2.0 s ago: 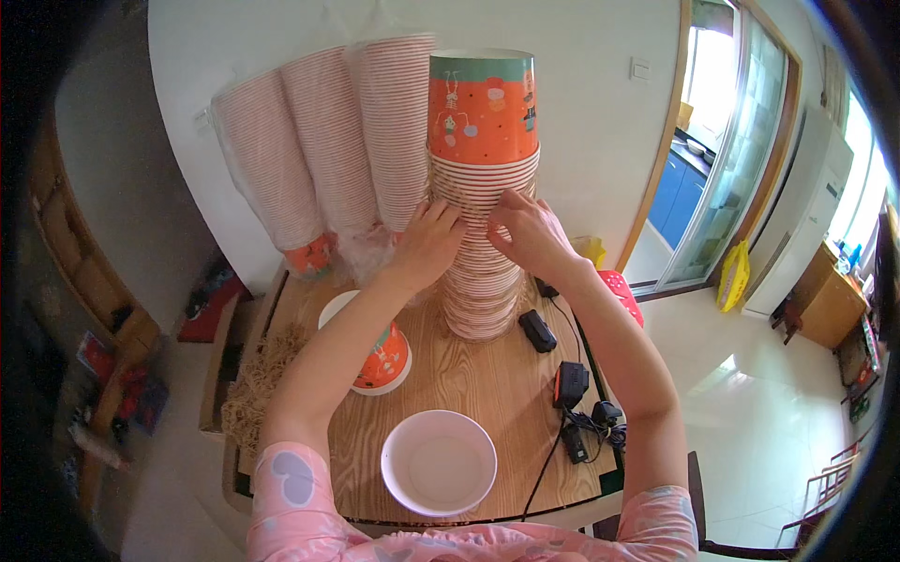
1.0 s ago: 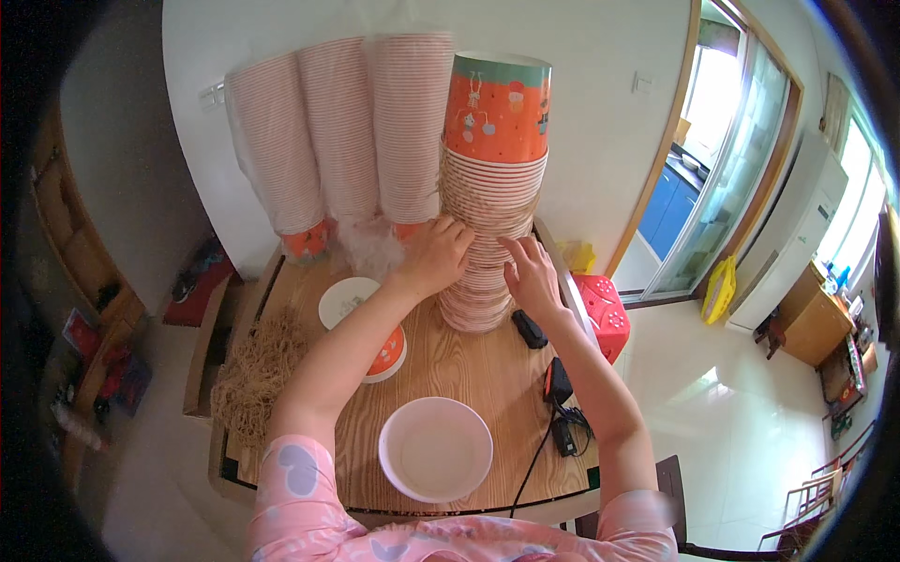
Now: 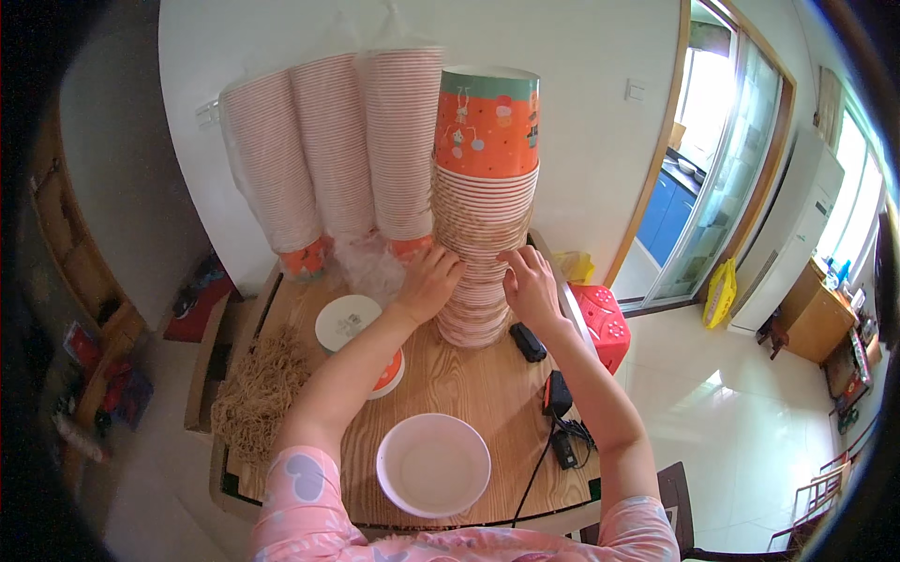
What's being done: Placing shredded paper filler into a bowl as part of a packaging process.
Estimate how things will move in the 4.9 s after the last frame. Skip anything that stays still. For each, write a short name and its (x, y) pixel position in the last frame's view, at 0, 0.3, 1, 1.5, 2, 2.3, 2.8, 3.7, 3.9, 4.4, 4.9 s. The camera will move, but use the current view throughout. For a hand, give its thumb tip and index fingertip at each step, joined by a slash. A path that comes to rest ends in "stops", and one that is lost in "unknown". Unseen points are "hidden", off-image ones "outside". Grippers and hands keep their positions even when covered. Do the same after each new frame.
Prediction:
right hand: (511, 275)/(505, 261) (512, 276)/(506, 264) (500, 299)/(495, 296) (499, 301)/(494, 297) (499, 301)/(490, 288) (494, 295)/(482, 270) (493, 289)/(490, 277) stops

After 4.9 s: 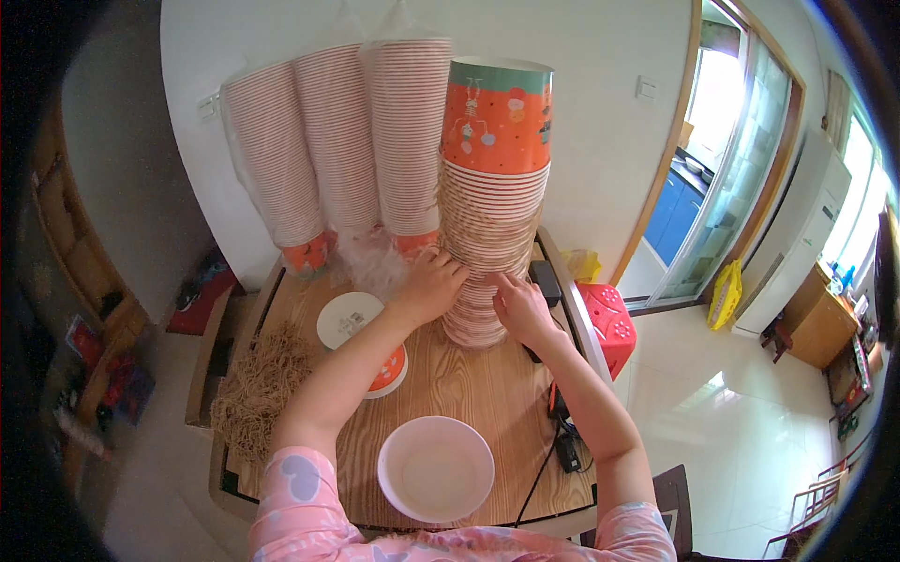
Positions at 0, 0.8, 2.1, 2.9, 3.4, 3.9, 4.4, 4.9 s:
single strand of tan twine: hidden hidden hidden hidden (206, 348) (136, 364) (370, 485) (369, 485)
left hand: (458, 283)/(462, 274) (372, 418)/(372, 412) (301, 419)/(298, 412) (282, 401)/(277, 401) (183, 305)/(184, 302) (116, 280)/(117, 275) (356, 484)/(356, 482) (357, 484)/(353, 482)
right hand: (500, 295)/(494, 279) (509, 445)/(506, 429) (521, 417)/(515, 406) (484, 387)/(484, 368) (484, 388)/(483, 370) (561, 379)/(547, 358) (419, 525)/(406, 480) (403, 501)/(399, 494)

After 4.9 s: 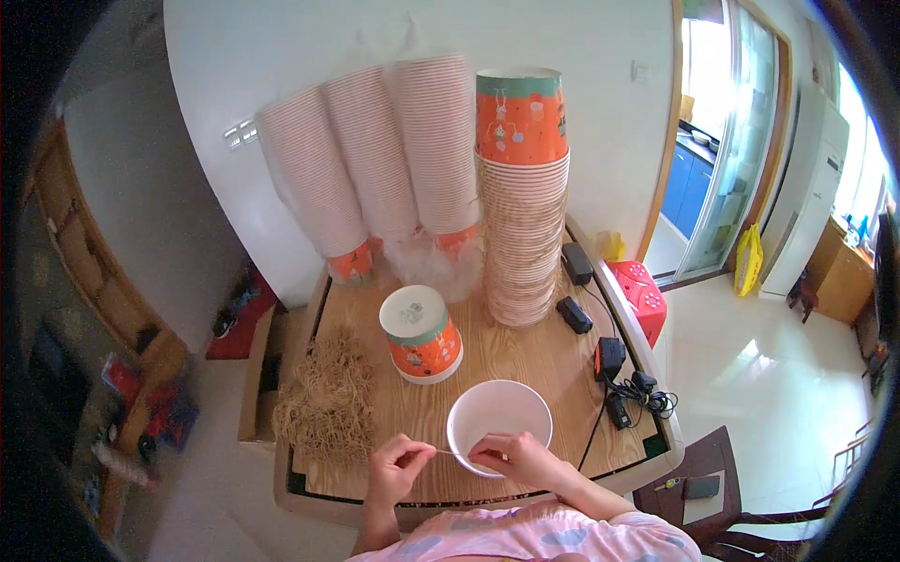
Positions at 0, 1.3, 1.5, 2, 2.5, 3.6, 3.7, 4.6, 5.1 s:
open paper bucket, white inside and orange outside: (499, 421) (499, 421) (499, 421) (499, 421) (499, 421) (499, 421) (499, 421) (540, 445) (518, 459)
single strand of tan twine: (446, 452) (498, 444) (492, 451) (512, 439) (467, 437) (477, 443) (477, 443) (522, 395) (502, 401)
left hand: (433, 454)/(429, 452) (489, 455)/(488, 443) (486, 458)/(486, 445) (510, 448)/(506, 438) (531, 429)/(527, 428) (539, 436)/(537, 434) (539, 436)/(538, 434) (522, 409)/(510, 404) (510, 407)/(504, 411)
right hand: (478, 462)/(474, 457) (513, 447)/(509, 443) (510, 452)/(505, 447) (521, 447)/(518, 440) (575, 419)/(576, 415) (555, 435)/(556, 428) (555, 435)/(556, 428) (528, 387)/(529, 382) (505, 395)/(503, 389)

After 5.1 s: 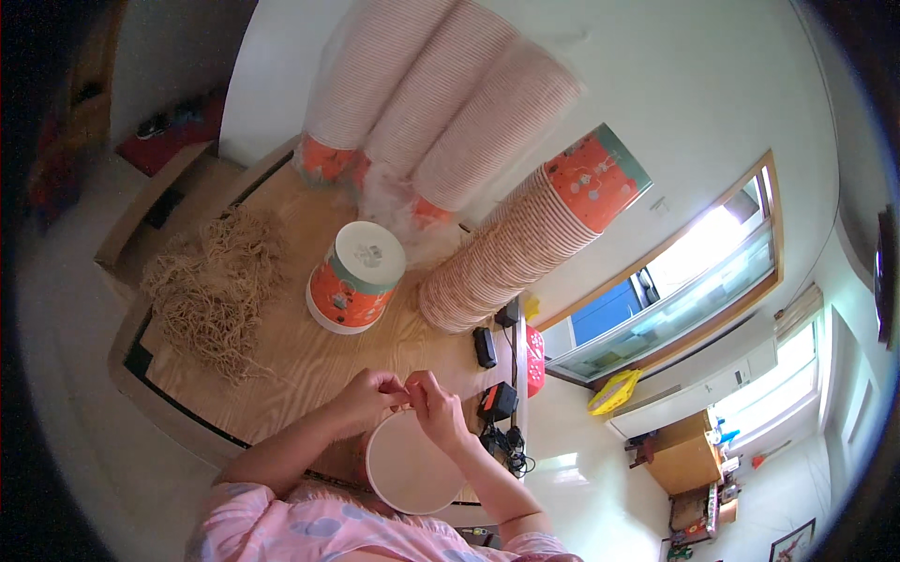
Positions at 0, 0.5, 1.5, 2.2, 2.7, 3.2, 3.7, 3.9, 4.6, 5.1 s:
single strand of tan twine: (406, 392) (389, 402) (400, 408) (400, 391) (402, 393) (403, 387) (411, 392) (425, 393) (416, 391) (415, 388)
left hand: (412, 402)/(402, 402) (392, 396)/(389, 401) (394, 408)/(393, 408) (396, 390)/(396, 393) (402, 385)/(403, 388) (403, 382)/(402, 385) (410, 384)/(406, 384) (423, 389)/(416, 384) (412, 382)/(415, 386) (407, 380)/(410, 387)
right hand: (413, 388)/(414, 381) (391, 418)/(395, 406) (409, 405)/(409, 398) (408, 391)/(410, 384) (405, 402)/(406, 396) (407, 394)/(406, 385) (409, 397)/(408, 393) (417, 398)/(417, 393) (422, 388)/(425, 384) (423, 387)/(426, 384)

